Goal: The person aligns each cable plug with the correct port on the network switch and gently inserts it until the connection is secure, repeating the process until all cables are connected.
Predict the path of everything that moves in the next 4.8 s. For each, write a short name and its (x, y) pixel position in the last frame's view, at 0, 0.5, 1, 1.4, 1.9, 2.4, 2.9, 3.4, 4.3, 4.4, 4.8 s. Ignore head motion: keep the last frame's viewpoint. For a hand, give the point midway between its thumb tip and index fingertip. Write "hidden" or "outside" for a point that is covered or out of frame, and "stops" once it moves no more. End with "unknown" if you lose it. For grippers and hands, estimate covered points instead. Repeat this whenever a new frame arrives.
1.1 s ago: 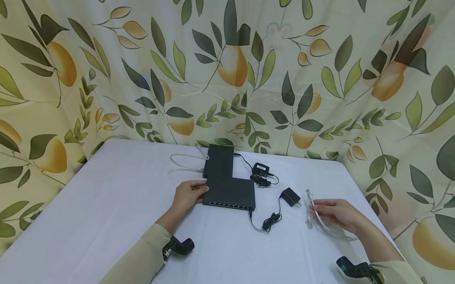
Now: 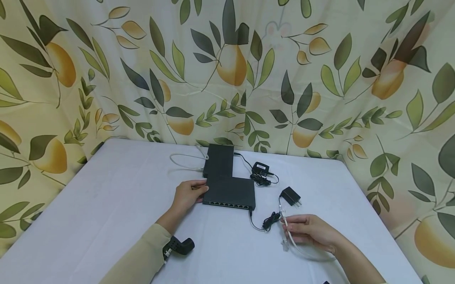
white Ethernet cable: (311, 258) (294, 266) (282, 269) (275, 274) (267, 276) (257, 275) (247, 277) (243, 273) (240, 267) stops
right hand: (291, 223) (277, 233) (264, 232) (257, 228) (247, 228) (237, 227) (231, 224) (229, 221) (228, 217) stops

